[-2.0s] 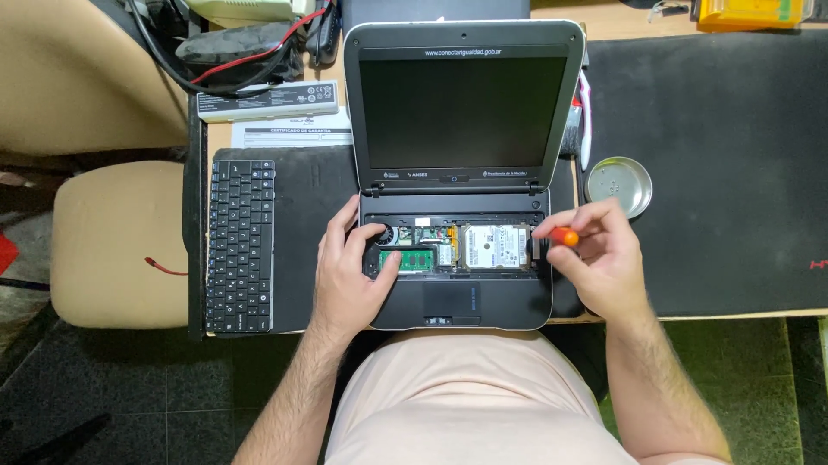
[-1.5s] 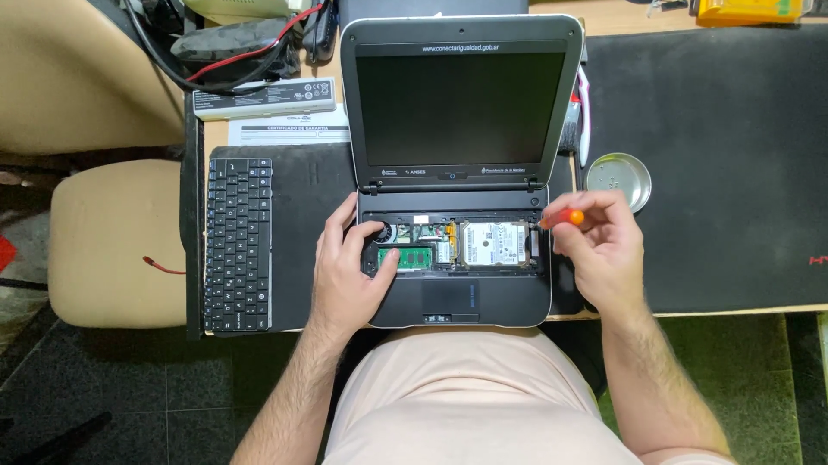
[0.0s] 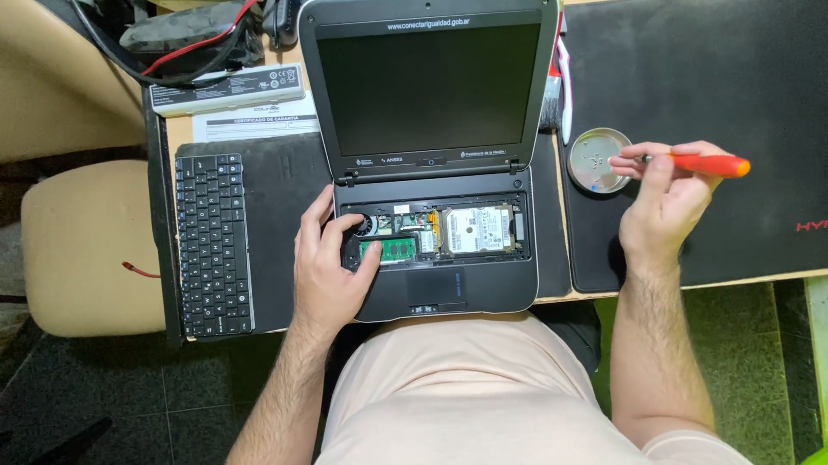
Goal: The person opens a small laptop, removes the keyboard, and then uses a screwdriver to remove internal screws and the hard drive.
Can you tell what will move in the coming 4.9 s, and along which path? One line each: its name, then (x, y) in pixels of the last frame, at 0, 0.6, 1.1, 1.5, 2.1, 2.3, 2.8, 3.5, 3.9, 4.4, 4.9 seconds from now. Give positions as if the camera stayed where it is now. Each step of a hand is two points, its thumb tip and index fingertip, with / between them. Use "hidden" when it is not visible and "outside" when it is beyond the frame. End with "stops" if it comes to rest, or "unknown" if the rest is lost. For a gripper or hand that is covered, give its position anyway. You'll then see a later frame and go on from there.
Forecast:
orange-handled screwdriver: (693, 164) (554, 224) (550, 237) (543, 244) (546, 240) (553, 243) (547, 236) (546, 246) (547, 240) (549, 235) (579, 223)
right hand: (662, 154)/(674, 153) (539, 232)/(572, 191) (529, 236)/(559, 214) (558, 249)/(536, 240) (569, 230)/(535, 226) (547, 243)/(562, 233) (568, 224)/(542, 227) (555, 241)/(547, 238) (568, 228)/(544, 235) (544, 244)/(551, 209) (593, 219)/(586, 204)

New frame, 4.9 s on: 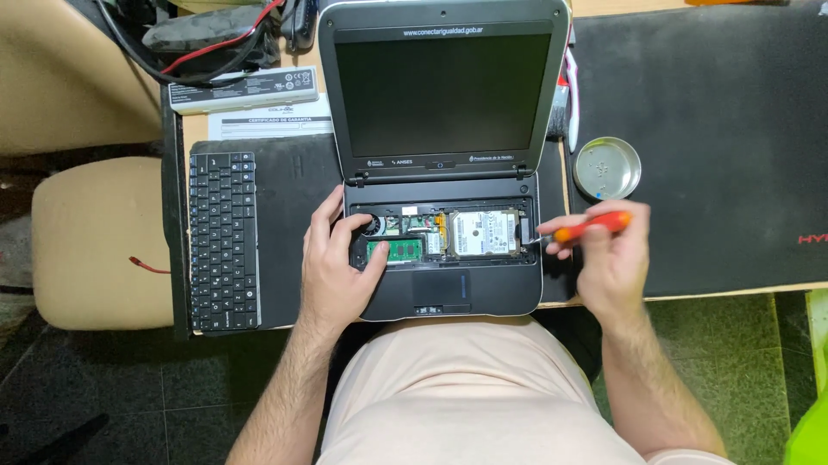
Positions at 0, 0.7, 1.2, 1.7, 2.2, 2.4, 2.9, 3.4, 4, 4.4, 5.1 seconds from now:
orange-handled screwdriver: (585, 229) (701, 174) (483, 233) (471, 242) (459, 248) (455, 252) (434, 266) (443, 277) (440, 267) (442, 271) (442, 262)
right hand: (599, 225)/(592, 211) (680, 162)/(682, 161) (470, 246)/(492, 205) (460, 254)/(470, 218) (451, 259)/(457, 226) (449, 263)/(449, 235) (434, 280)/(427, 260) (429, 293)/(442, 276) (441, 273)/(422, 265) (436, 282)/(432, 262) (443, 264)/(429, 249)

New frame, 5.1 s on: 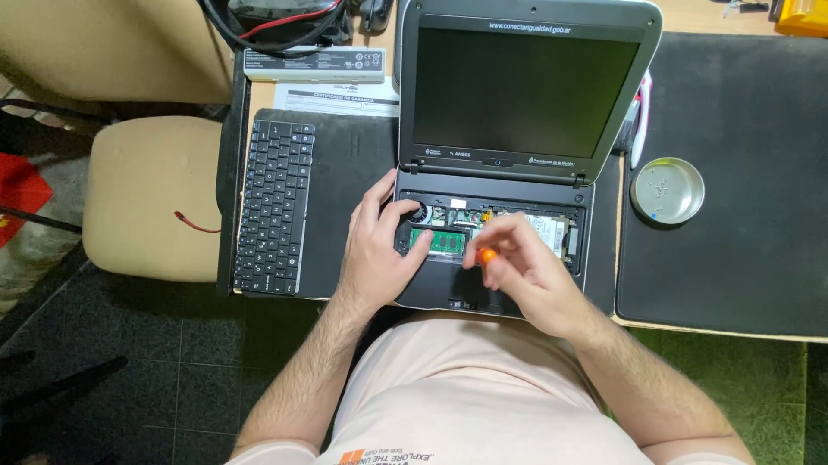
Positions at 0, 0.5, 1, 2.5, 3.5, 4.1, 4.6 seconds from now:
orange-handled screwdriver: (486, 256) (489, 253) (499, 250) (589, 204) (482, 198) (492, 201) (478, 199)
right hand: (488, 258)/(475, 242) (482, 254)/(477, 244) (485, 255)/(493, 236) (565, 210)/(558, 208) (475, 205)/(479, 180) (480, 212)/(489, 188) (475, 201)/(464, 201)

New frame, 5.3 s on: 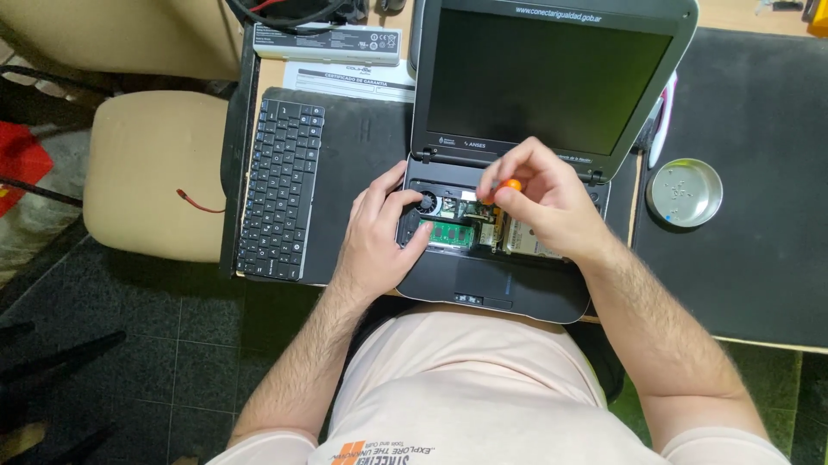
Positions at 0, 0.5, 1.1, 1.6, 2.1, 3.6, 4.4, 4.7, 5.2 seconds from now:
orange-handled screwdriver: (506, 189) (493, 188) (503, 197) (499, 183) (513, 179) (646, 190) (636, 201) (627, 196) (629, 200)
right hand: (493, 190)/(492, 179) (502, 179)/(475, 189) (480, 215)/(488, 184) (480, 194)/(479, 176) (492, 188)/(496, 170) (614, 196)/(678, 162) (612, 194)/(651, 187) (631, 195)/(634, 184) (644, 189)/(632, 191)

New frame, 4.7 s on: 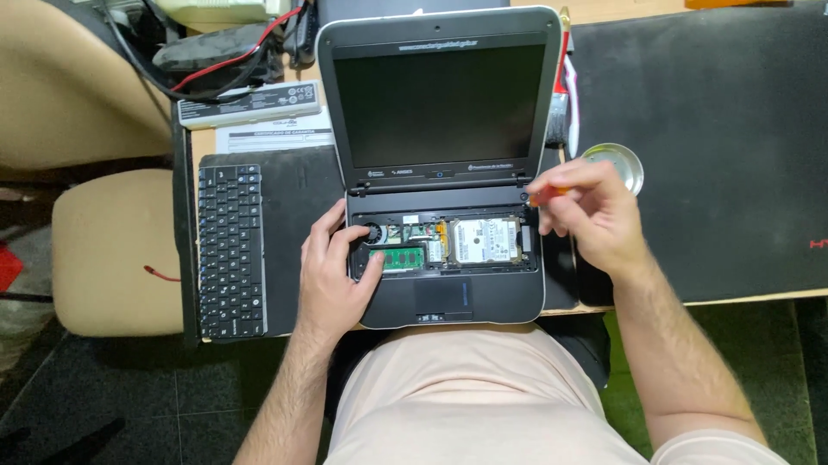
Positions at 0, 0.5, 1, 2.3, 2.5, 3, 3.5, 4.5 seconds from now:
orange-handled screwdriver: (549, 194) (552, 197) (545, 193) (553, 192) (546, 189) (553, 194) (562, 188) (705, 163)
right hand: (552, 192)/(552, 182) (560, 185)/(553, 189) (564, 172)/(535, 181) (547, 192)/(567, 187) (558, 180)/(532, 176) (536, 201)/(551, 177) (548, 184)/(560, 156) (679, 150)/(674, 152)

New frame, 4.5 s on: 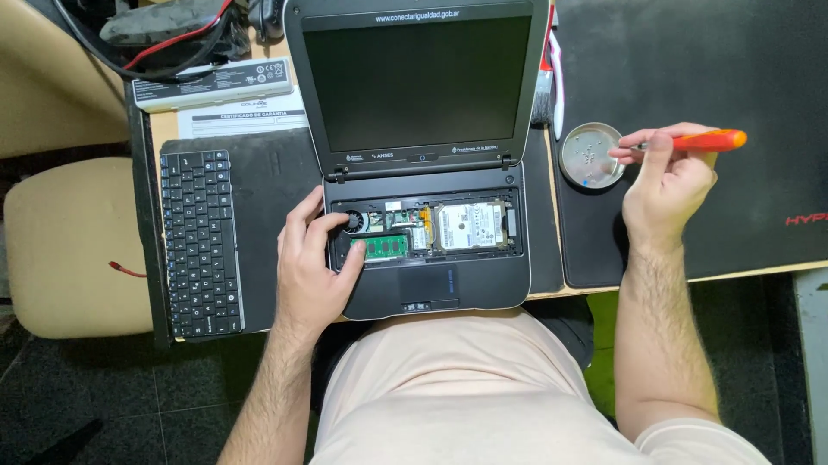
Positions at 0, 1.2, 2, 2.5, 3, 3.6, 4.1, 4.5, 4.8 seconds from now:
orange-handled screwdriver: (690, 142) (597, 225) (589, 221) (589, 222) (560, 255) (546, 253) (540, 252) (542, 251) (549, 256)
left hand: (357, 244)/(345, 220) (336, 291)/(329, 243) (339, 311)/(333, 242) (357, 257)/(322, 225) (365, 246)/(323, 222) (365, 243)/(324, 223) (366, 244)/(329, 225) stops
right hand: (665, 129)/(659, 131) (603, 232)/(567, 234) (595, 234)/(556, 237) (576, 223)/(562, 207) (533, 254)/(584, 245) (537, 257)/(563, 247) (555, 252)/(539, 244) (554, 250)/(530, 245) (537, 261)/(547, 245)

